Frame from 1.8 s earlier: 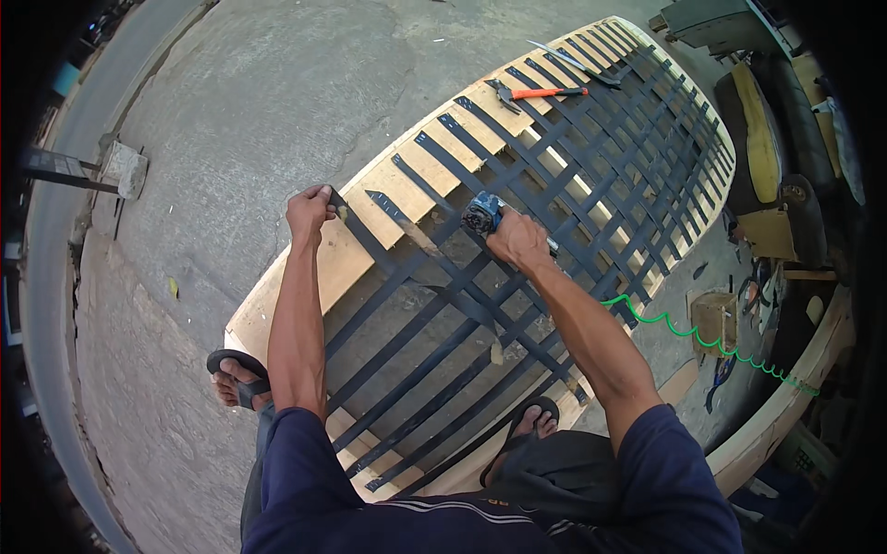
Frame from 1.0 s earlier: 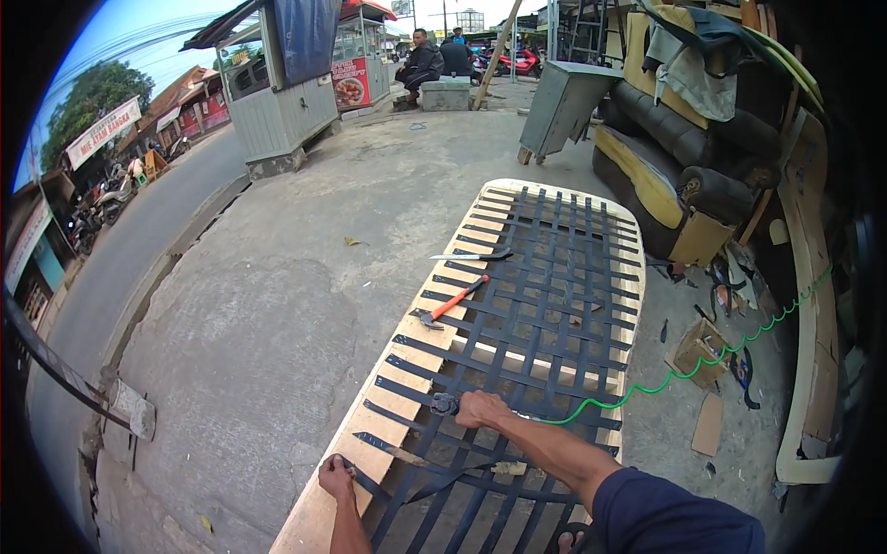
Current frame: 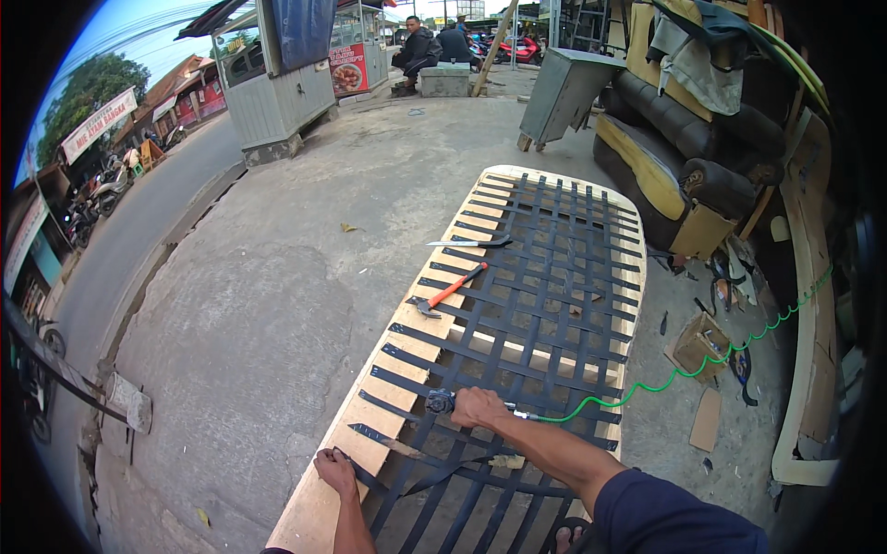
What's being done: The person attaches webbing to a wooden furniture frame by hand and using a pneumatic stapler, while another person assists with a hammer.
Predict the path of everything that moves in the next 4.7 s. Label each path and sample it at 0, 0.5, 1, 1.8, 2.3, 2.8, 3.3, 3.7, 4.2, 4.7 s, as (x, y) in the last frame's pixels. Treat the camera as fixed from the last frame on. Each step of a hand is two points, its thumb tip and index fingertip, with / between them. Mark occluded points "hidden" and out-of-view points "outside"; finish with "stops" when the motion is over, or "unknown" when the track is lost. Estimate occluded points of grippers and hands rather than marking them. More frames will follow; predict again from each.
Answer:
blue pneumatic stapler: (446, 402) (446, 407) (421, 411) (445, 409) (446, 407) (444, 404) (444, 402) (437, 403) (428, 408) (331, 452)
black webbing strap: (419, 486) (420, 491) (413, 492) (432, 495) stops
left hand: (335, 449)/(332, 451) (340, 457)/(334, 456) (364, 479)/(354, 485) (380, 478)/(370, 487) (378, 475)/(378, 483) (376, 474)/(378, 482) (375, 476)/(380, 484) (377, 481)/(382, 489) (380, 467)/(387, 477) (380, 467)/(385, 476)
right hand: (464, 410)/(466, 404) (467, 413)/(468, 408) (462, 410)/(464, 402) (461, 421)/(463, 412) (461, 419)/(465, 411) (466, 415)/(466, 408) (466, 412)/(468, 405) (464, 422)/(466, 414) (469, 407)/(472, 400) (387, 445)/(397, 441)

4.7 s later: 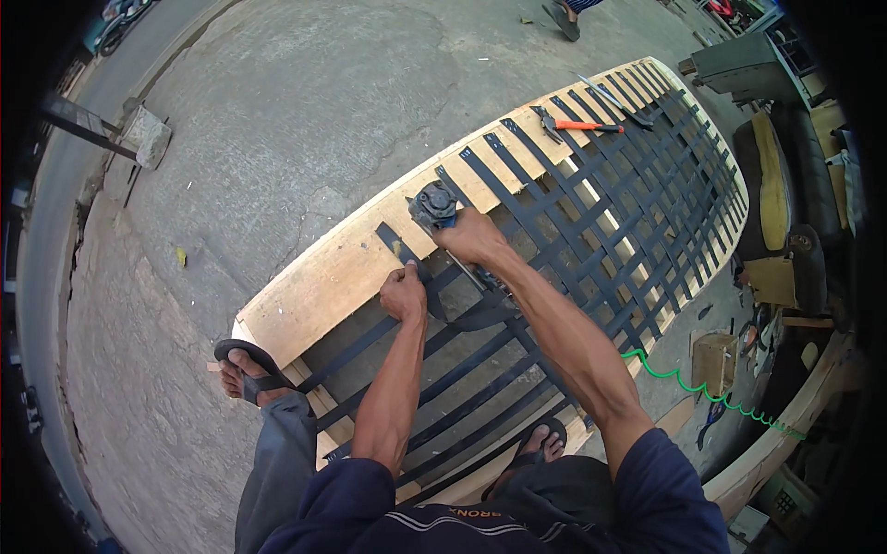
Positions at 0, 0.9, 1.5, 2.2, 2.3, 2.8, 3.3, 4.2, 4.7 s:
blue pneumatic stapler: (438, 212) (394, 215) (506, 220) (628, 283) stops
black webbing strap: (450, 317) (442, 292) (471, 301) (472, 328) (483, 344) (481, 348) (445, 326) (480, 341) (475, 336)
left hand: (412, 258)/(410, 270) (414, 250)/(413, 262) (436, 279)/(419, 270) (487, 350)/(492, 344) (489, 349)/(495, 343) (470, 360)/(485, 349) (461, 357)/(450, 347) (490, 352)/(476, 346) (503, 386)/(501, 377)
right hand: (447, 237)/(455, 238) (411, 235)/(422, 234) (518, 242)/(522, 229) (516, 339)/(516, 341) (505, 357)/(500, 367) (511, 362)/(491, 382) (471, 340)/(470, 336) (522, 402)/(521, 395) (558, 411)/(557, 405)

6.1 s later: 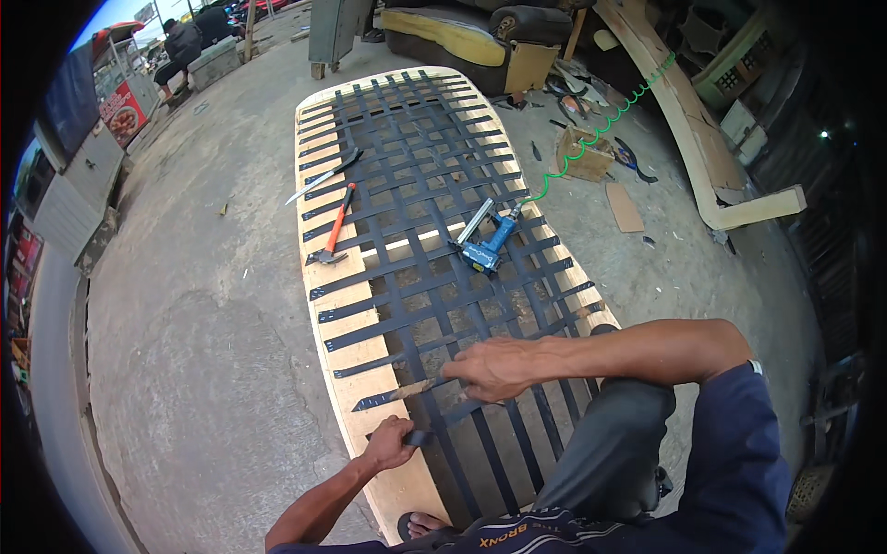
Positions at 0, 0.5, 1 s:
black webbing strap: (423, 434) (417, 448) (401, 516)
left hand: (413, 437)/(407, 432) (415, 450)/(411, 442) (410, 529)/(396, 502)
right hand: (476, 394)/(455, 373) (421, 459)/(425, 441) (423, 533)/(427, 518)

